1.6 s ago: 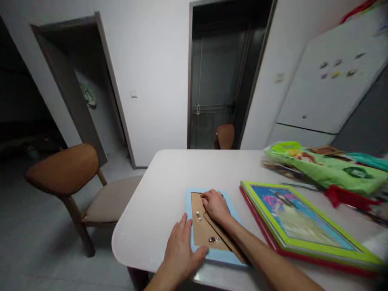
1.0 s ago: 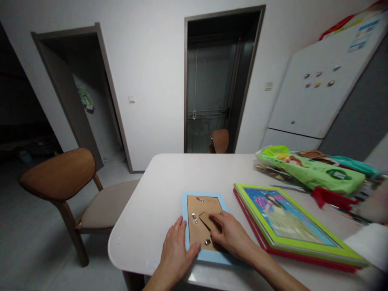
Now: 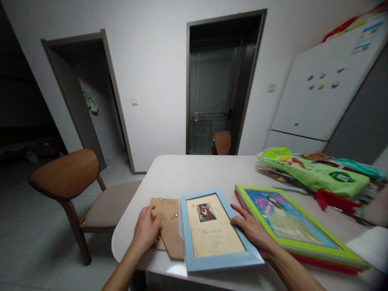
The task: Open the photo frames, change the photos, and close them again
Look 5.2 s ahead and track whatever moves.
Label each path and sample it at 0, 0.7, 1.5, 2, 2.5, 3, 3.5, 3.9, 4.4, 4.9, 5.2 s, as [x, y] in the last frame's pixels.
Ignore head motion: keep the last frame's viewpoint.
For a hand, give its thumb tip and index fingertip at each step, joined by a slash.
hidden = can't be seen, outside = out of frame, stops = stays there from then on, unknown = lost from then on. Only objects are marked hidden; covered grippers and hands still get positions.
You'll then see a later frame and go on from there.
brown backing board with stand: [165, 225] [157, 222] [157, 222] [157, 222] [157, 222] [157, 222] [157, 222] [157, 222] [154, 224] [193, 217] [207, 221]
pink portrait photo with cream printed back: [213, 226] [181, 214] [185, 221] [189, 198] [216, 225] [216, 224] [209, 223] [207, 225] [211, 226] [211, 226] hidden
left hand: [160, 215]/[158, 206] [169, 216]/[169, 206] [171, 236]/[174, 226] [186, 214]/[188, 199] [199, 239]/[197, 220] [200, 245]/[201, 228] [202, 244]/[207, 236] [198, 255]/[201, 236] [151, 250]/[149, 227] [192, 247]/[189, 217] [206, 246]/[204, 230]
right hand: [232, 218]/[230, 205] [233, 219]/[232, 207] [209, 223]/[206, 213] [200, 206]/[196, 203] [230, 215]/[227, 203] [230, 212]/[224, 202] [220, 218]/[214, 210] [218, 222]/[213, 213] [164, 244]/[160, 221] [217, 234]/[206, 223] [229, 242]/[216, 231]

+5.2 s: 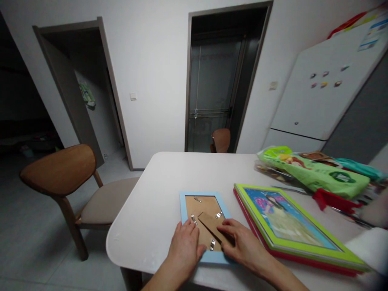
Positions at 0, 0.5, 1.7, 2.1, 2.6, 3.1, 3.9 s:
light blue photo frame: [207, 226] [209, 224] [207, 225] [206, 225] [207, 226] [203, 222] [299, 204]
left hand: [204, 246]/[202, 230] [214, 266]/[204, 236] [209, 269]/[201, 251] [210, 268]/[199, 252] [207, 272]/[200, 249] [199, 259]/[193, 240] [289, 228]/[260, 200]
right hand: [227, 242]/[214, 231] [223, 218]/[217, 214] [212, 234]/[200, 228] [194, 231]/[193, 232] [197, 198]/[199, 201] [213, 189]/[210, 191] [313, 202]/[303, 192]

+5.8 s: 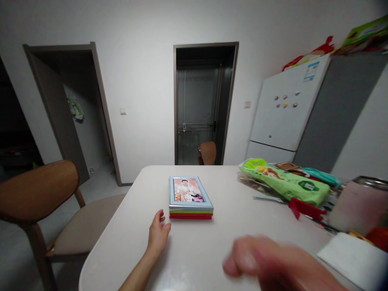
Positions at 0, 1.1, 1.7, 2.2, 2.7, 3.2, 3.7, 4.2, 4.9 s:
light blue photo frame: [189, 192] [189, 192] [186, 192] [209, 219] [207, 268] [204, 270] [201, 269] stops
brown backing board with stand: hidden hidden hidden hidden [203, 267] [200, 264] [197, 264] stops
left hand: [169, 223]/[164, 210] [172, 176]/[188, 203] [179, 199]/[185, 216] [207, 239]/[206, 227] unknown
right hand: [246, 263]/[237, 238] [207, 176]/[204, 204] [186, 206]/[189, 206] [219, 214]/[216, 202] [227, 253]/[215, 241] [226, 258]/[217, 240] [208, 239]/[203, 232] [191, 232]/[185, 231] [193, 268]/[185, 260]

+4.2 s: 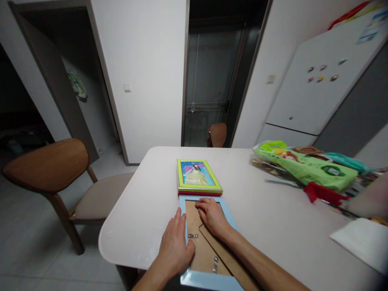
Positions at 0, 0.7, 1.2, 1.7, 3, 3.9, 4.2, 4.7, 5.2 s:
light blue photo frame: [209, 238] [209, 240] [211, 241] [214, 251] [228, 248] [224, 250] stops
brown backing board with stand: [208, 236] [210, 239] [212, 241] [205, 239] [150, 239] stops
pink portrait photo with cream printed back: hidden hidden hidden hidden [202, 222] [183, 236] [182, 232] [220, 229] [222, 238]
left hand: [187, 243]/[185, 215] [187, 244]/[185, 216] [187, 243]/[184, 215] [188, 221]/[186, 215] [204, 224]/[197, 195] [165, 245]/[167, 222] [180, 269]/[191, 235] [194, 236]/[189, 217] [218, 288]/[214, 255]
right hand: [200, 208]/[194, 207] [203, 239]/[194, 232] [214, 251]/[208, 233] [211, 238]/[204, 221] [238, 221]/[236, 203] [223, 225]/[220, 213] [197, 225]/[192, 214] [231, 217]/[224, 205] [230, 218]/[224, 211]

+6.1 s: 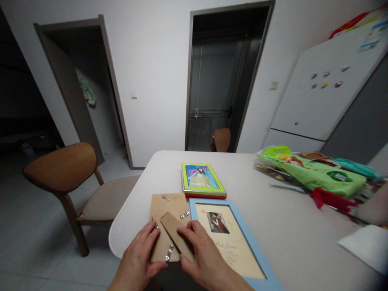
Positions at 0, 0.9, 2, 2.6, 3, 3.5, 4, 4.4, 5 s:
light blue photo frame: [226, 240] [226, 240] [223, 239] [223, 239] [222, 239] [224, 240] [277, 235] [297, 222] [286, 221]
brown backing board with stand: [170, 226] [226, 234] [221, 236] [222, 234] [225, 234] [228, 236] [303, 232] hidden hidden
pink portrait photo with cream printed back: [224, 237] hidden hidden hidden hidden hidden hidden [294, 219] [285, 219]
left hand: [163, 262]/[162, 232] outside/[220, 253] outside/[218, 259] outside/[217, 267] outside/[215, 268] outside/[221, 266] outside/[259, 274] [292, 243]/[267, 206] [276, 253]/[267, 230]
right hand: [189, 258]/[176, 234] [244, 249]/[234, 237] [210, 203]/[211, 206] [206, 234]/[204, 238] [219, 244]/[212, 248] [247, 259]/[232, 247] unknown

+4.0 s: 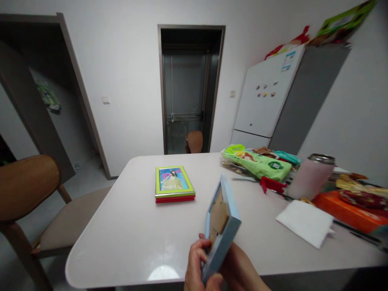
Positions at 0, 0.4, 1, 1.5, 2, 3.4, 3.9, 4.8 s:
light blue photo frame: [221, 225] [240, 209] [239, 210] [239, 213] stops
lime green photo frame: [173, 181] [173, 181] [173, 181] [172, 182] [191, 211] [179, 244] [176, 242] [176, 243]
left hand: [220, 277]/[212, 264] [232, 229]/[217, 200] [231, 241]/[224, 221] [167, 199]/[169, 198] [188, 242]/[186, 216] [158, 243]/[156, 221] [154, 246]/[154, 222] [154, 247]/[155, 221]

